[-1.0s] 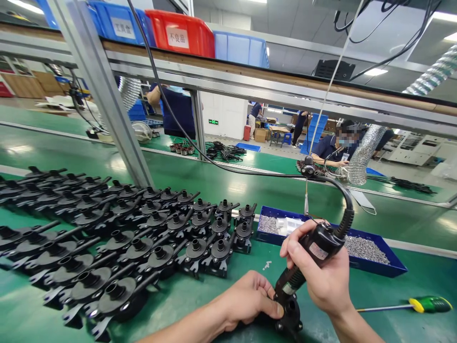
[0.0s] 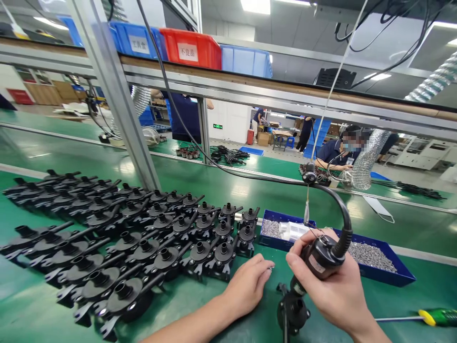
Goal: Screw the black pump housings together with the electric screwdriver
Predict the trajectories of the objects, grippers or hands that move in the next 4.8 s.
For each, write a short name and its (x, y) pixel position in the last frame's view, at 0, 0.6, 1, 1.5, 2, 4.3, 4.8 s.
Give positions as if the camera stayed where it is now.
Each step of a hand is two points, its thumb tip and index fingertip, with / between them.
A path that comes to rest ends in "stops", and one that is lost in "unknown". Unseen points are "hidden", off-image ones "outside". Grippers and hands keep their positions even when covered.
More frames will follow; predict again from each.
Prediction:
black electric screwdriver: (318, 261) (327, 273) (344, 266) (330, 269) (331, 266) (328, 260) (333, 263)
black pump housing: (293, 313) (293, 313) (293, 313) (293, 313) (324, 334) (350, 340) (324, 307)
left hand: (272, 271)/(274, 278) (269, 272)/(273, 277) (279, 290)/(274, 297) (293, 307)/(286, 314) (287, 313)/(287, 308) (318, 325)/(305, 288) (314, 311)/(309, 276)
right hand: (290, 253)/(297, 250) (305, 251)/(312, 248) (322, 242)/(333, 237) (306, 249)/(315, 243) (307, 248)/(314, 241) (307, 241)/(313, 234) (312, 244)/(316, 242)

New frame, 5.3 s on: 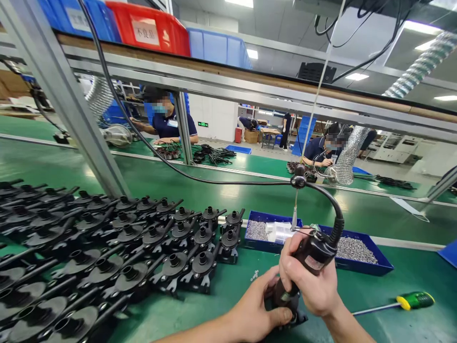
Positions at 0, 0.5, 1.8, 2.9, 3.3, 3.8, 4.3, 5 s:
black electric screwdriver: (307, 265) (302, 266) (319, 249) (321, 267) (322, 266) (326, 254) (304, 252) (303, 252)
black pump housing: (284, 305) (285, 310) (280, 294) (279, 294) (281, 293) (285, 303) stops
left hand: (296, 320)/(293, 280) (299, 321)/(296, 281) (285, 304)/(277, 260) (287, 307)/(282, 258) (285, 305)/(278, 261) (295, 325)/(281, 270) (296, 325)/(280, 272) (295, 328)/(283, 273)
right hand: (286, 255)/(290, 256) (284, 253)/(288, 255) (301, 246)/(306, 242) (300, 283)/(303, 267) (300, 271)/(306, 261) (307, 241)/(312, 240) (285, 252)/(290, 246) (285, 241)/(290, 242)

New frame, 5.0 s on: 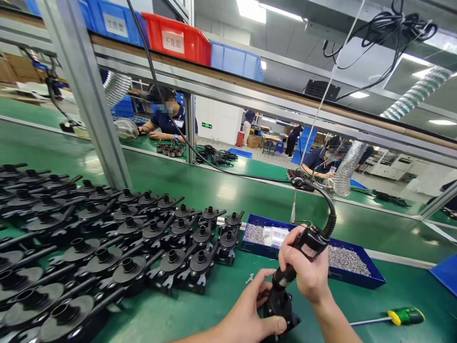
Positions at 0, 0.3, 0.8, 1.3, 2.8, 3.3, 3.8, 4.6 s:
black electric screwdriver: (301, 255) (305, 258) (315, 255) (306, 254) (307, 251) (339, 257) (304, 254) (292, 255)
black pump housing: (278, 310) (283, 324) (293, 315) (300, 307) (298, 320) hidden hidden (337, 293)
black pump housing: (201, 264) (201, 264) (201, 264) (201, 264) (201, 264) (201, 264) (200, 282) (272, 312)
left hand: (288, 333)/(279, 278) (286, 329)/(279, 274) (264, 273)/(276, 277) (265, 284)/(276, 275) (268, 315)/(284, 316) unknown
right hand: (284, 244)/(289, 246) (293, 240)/(297, 243) (297, 239)/(301, 241) (288, 243)/(294, 244) (289, 241)/(295, 243) (322, 237)/(324, 242) (285, 254)/(291, 255) (275, 252)/(279, 252)

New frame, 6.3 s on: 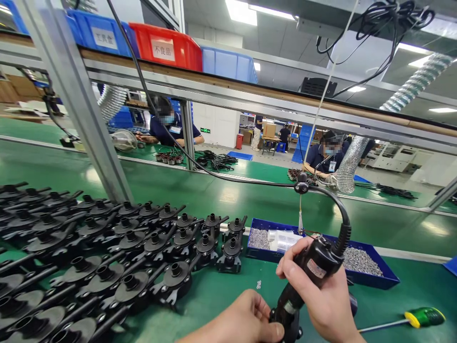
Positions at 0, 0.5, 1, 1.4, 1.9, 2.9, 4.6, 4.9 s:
black electric screwdriver: (308, 275) (314, 272) (307, 270) (311, 267) (337, 271) (325, 273) hidden (315, 278)
black pump housing: (286, 327) (288, 326) (287, 325) (292, 324) (292, 324) (294, 323) hidden (298, 331)
left hand: (285, 337)/(266, 319) (281, 333)/(269, 313) (279, 331)/(270, 314) (284, 300)/(275, 297) (260, 287)/(259, 300) (291, 318)/(277, 318) unknown
right hand: (288, 258)/(291, 260) (293, 256)/(296, 258) (287, 254)/(292, 256) (288, 252)/(292, 255) (313, 251)/(320, 254) (302, 253)/(307, 257) unknown

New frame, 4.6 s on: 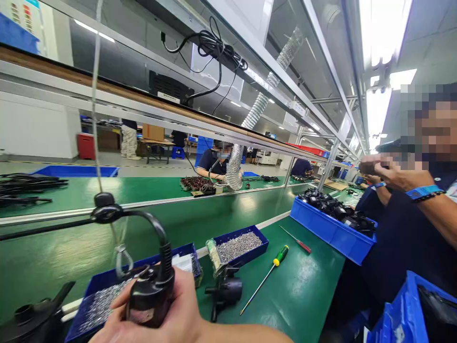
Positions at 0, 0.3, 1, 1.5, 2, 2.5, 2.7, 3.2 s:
black electric screwdriver: hidden (152, 315) (121, 331) (145, 318) (145, 318) (176, 282) (165, 294) (171, 300)

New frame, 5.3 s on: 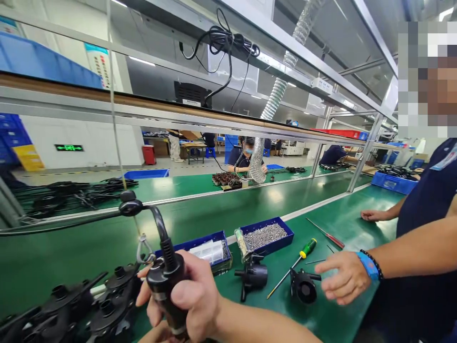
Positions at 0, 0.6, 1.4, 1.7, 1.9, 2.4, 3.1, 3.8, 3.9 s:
black electric screwdriver: (170, 295) (174, 298) (210, 273) (206, 272) (204, 274) (207, 273) (203, 275) (180, 287) (178, 289)
black pump housing: hidden outside outside outside (170, 342) outside outside stops
left hand: (241, 279)/(237, 288) (209, 341)/(195, 329) outside/(200, 306) outside/(203, 318) outside/(202, 320) outside/(203, 320) (164, 332)/(171, 334) (199, 337)/outside (194, 336)/outside
right hand: (154, 306)/(147, 289) (134, 297)/(153, 278) (191, 272)/(198, 261) (183, 275)/(192, 265) (180, 283)/(191, 269) (185, 281)/(192, 266) (214, 269)/(200, 261) (178, 283)/(172, 276) (175, 285)/(171, 278)

